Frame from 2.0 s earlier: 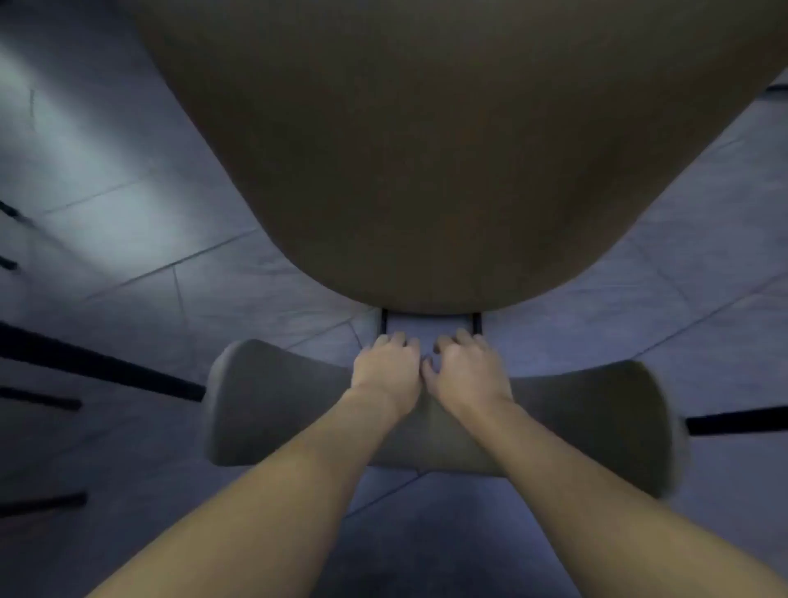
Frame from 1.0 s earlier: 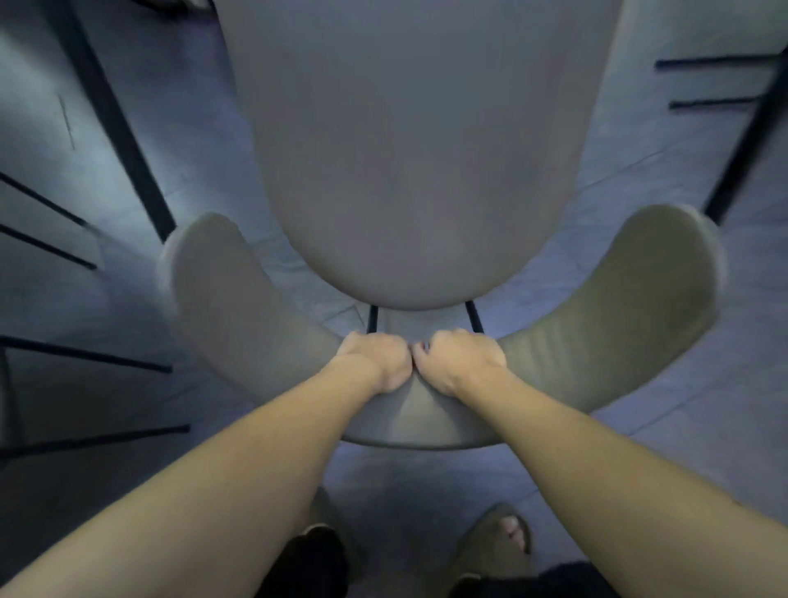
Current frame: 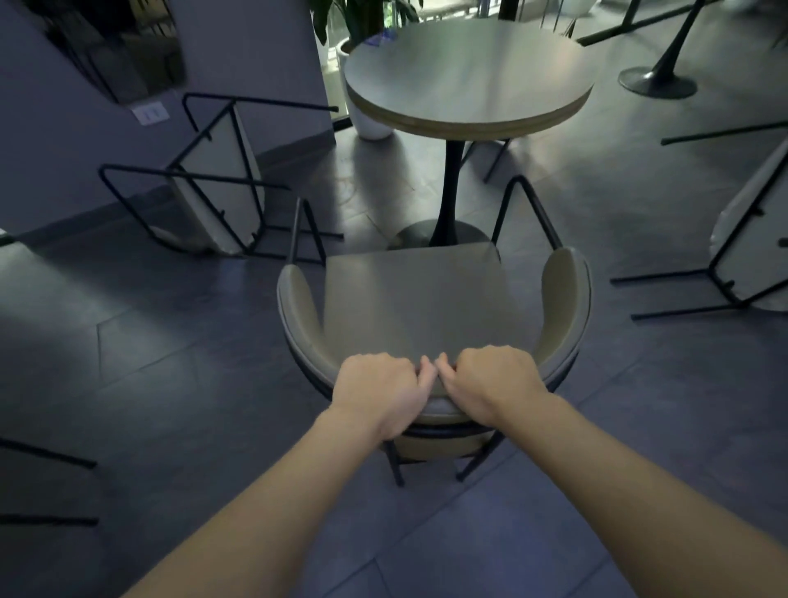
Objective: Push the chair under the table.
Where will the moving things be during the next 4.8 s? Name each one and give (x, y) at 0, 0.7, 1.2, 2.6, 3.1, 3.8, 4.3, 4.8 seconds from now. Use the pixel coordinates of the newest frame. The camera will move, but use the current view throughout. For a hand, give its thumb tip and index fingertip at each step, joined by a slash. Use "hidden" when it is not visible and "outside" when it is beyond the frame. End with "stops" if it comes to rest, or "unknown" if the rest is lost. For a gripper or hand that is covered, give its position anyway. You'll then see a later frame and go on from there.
beige padded chair with black metal frame: (425, 314) (453, 264) (459, 233) hidden (300, 143) stops
beige padded chair with black metal frame: (219, 185) (219, 185) (219, 185) (219, 185) (219, 185) (219, 185) (219, 185) (244, 212)
left hand: (425, 376)/(415, 370) (449, 251)/(432, 277) (448, 191)/(436, 209) outside outside (151, 87)/(157, 93) (211, 195)/(218, 198) (230, 227)/(231, 230)
right hand: (437, 357)/(457, 366) (465, 249)/(482, 280) (450, 183)/(468, 201) outside outside (146, 89)/(148, 100) (204, 197)/(207, 205) (224, 227)/(227, 238)

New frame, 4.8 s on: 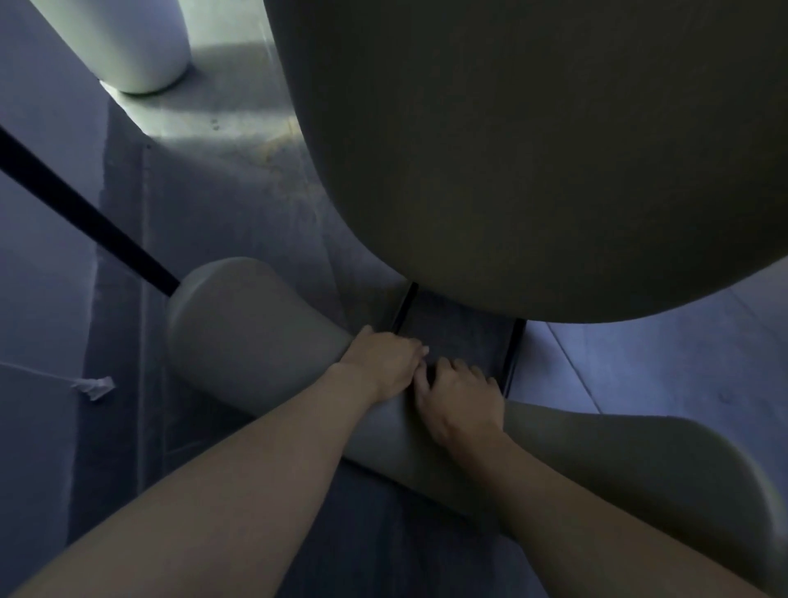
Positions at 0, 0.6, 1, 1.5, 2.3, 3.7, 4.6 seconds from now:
beige padded chair with black metal frame: (517, 197) (634, 126) outside outside outside outside outside
left hand: (421, 348)/(408, 363) (501, 354)/(479, 386) outside outside unknown
right hand: (422, 364)/(437, 378) (503, 395)/(493, 354) unknown

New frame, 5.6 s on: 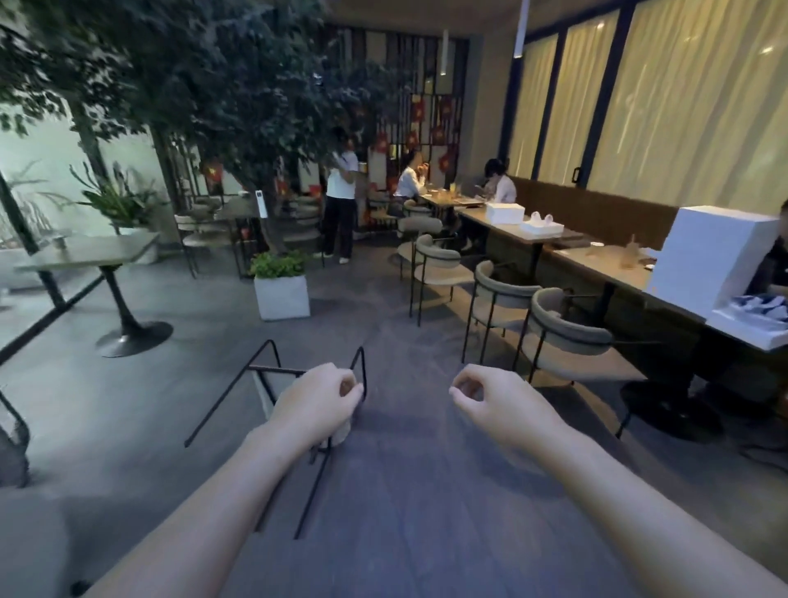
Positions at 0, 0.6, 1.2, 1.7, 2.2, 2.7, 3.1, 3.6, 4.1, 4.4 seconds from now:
beige padded chair with black metal frame: (295, 413) (295, 413) (295, 413) (295, 413) (295, 413) (295, 413) (295, 413) (300, 444) (301, 414) (303, 372)
left hand: (363, 382)/(354, 398) (398, 259)/(394, 268) (347, 223)/(345, 230) (308, 228)/(308, 234) (304, 252)/(306, 259) (305, 323)/(310, 328) (319, 389)/(322, 392) (328, 419)/(328, 424) (327, 394)/(329, 397) (328, 355)/(329, 360)
right hand: (449, 390)/(452, 394) (428, 247)/(428, 251) (361, 217)/(361, 221) (315, 216)/(314, 220) (298, 247)/(296, 252) (299, 319)/(296, 322) (316, 388)/(313, 390) (326, 416)/(322, 423) (325, 393)/(322, 398) (323, 354)/(320, 361)

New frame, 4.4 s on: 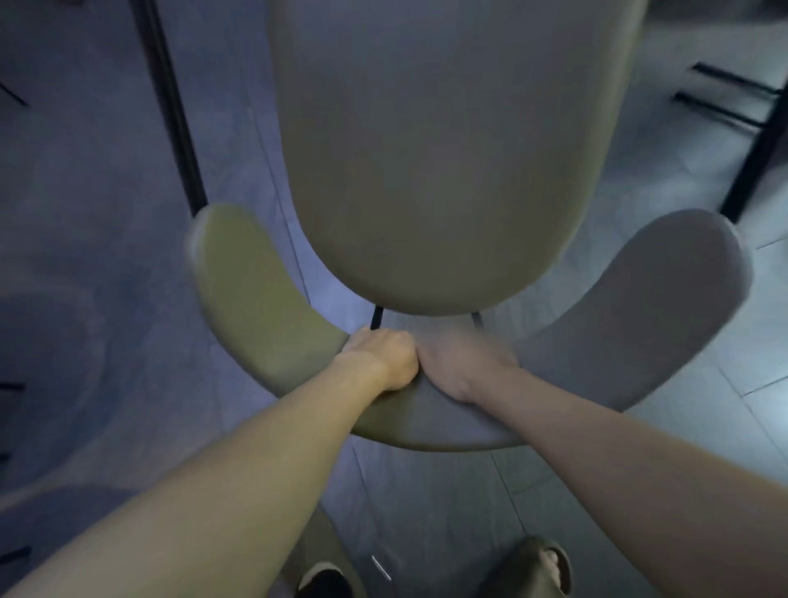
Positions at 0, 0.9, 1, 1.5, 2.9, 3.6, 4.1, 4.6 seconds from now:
beige padded chair with black metal frame: (443, 179) (464, 54) (469, 60) (470, 71) outside outside stops
left hand: (410, 348)/(410, 358) (403, 128)/(385, 148) (407, 116)/(392, 134) outside/(364, 65) outside outside unknown
right hand: (424, 337)/(441, 354) (414, 130)/(433, 161) (417, 115)/(435, 151) (446, 28)/(459, 65) outside outside unknown

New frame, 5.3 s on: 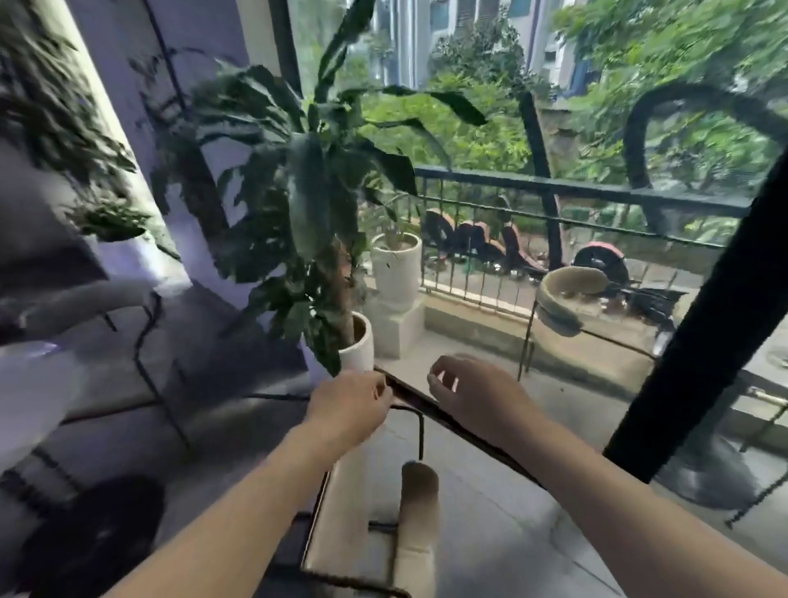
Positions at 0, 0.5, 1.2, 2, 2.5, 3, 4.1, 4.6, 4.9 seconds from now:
beige padded chair with black metal frame: (351, 518) (351, 518) (351, 518) (324, 526) (338, 516) (299, 475) (212, 462) (227, 439) (218, 432)
left hand: (388, 383)/(380, 400) (374, 381)/(373, 396) (392, 452)/(394, 465) (396, 558)/(393, 555) (410, 552)/(412, 557) (376, 498)/(377, 510) (254, 463)/(258, 478) (241, 444)/(240, 475) (238, 431)/(229, 452)
right hand: (430, 374)/(431, 380) (401, 361)/(404, 365) (405, 448)/(406, 449) (397, 552)/(395, 552) (413, 541)/(416, 541) (375, 494)/(384, 477) (228, 455)/(246, 449) (255, 431)/(276, 426) (248, 417)/(268, 412)

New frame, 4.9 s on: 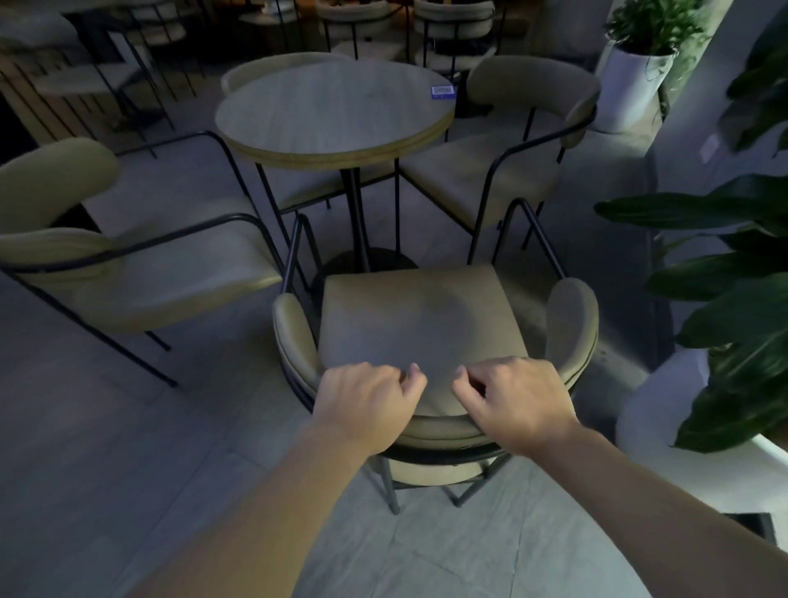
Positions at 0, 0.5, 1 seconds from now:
beige padded chair with black metal frame: (421, 333) (422, 271) (424, 265)
left hand: (414, 374)/(401, 373) (431, 295)/(411, 321) (436, 297)/(417, 312)
right hand: (460, 369)/(495, 403) (470, 287)/(499, 315) (470, 286)/(499, 315)

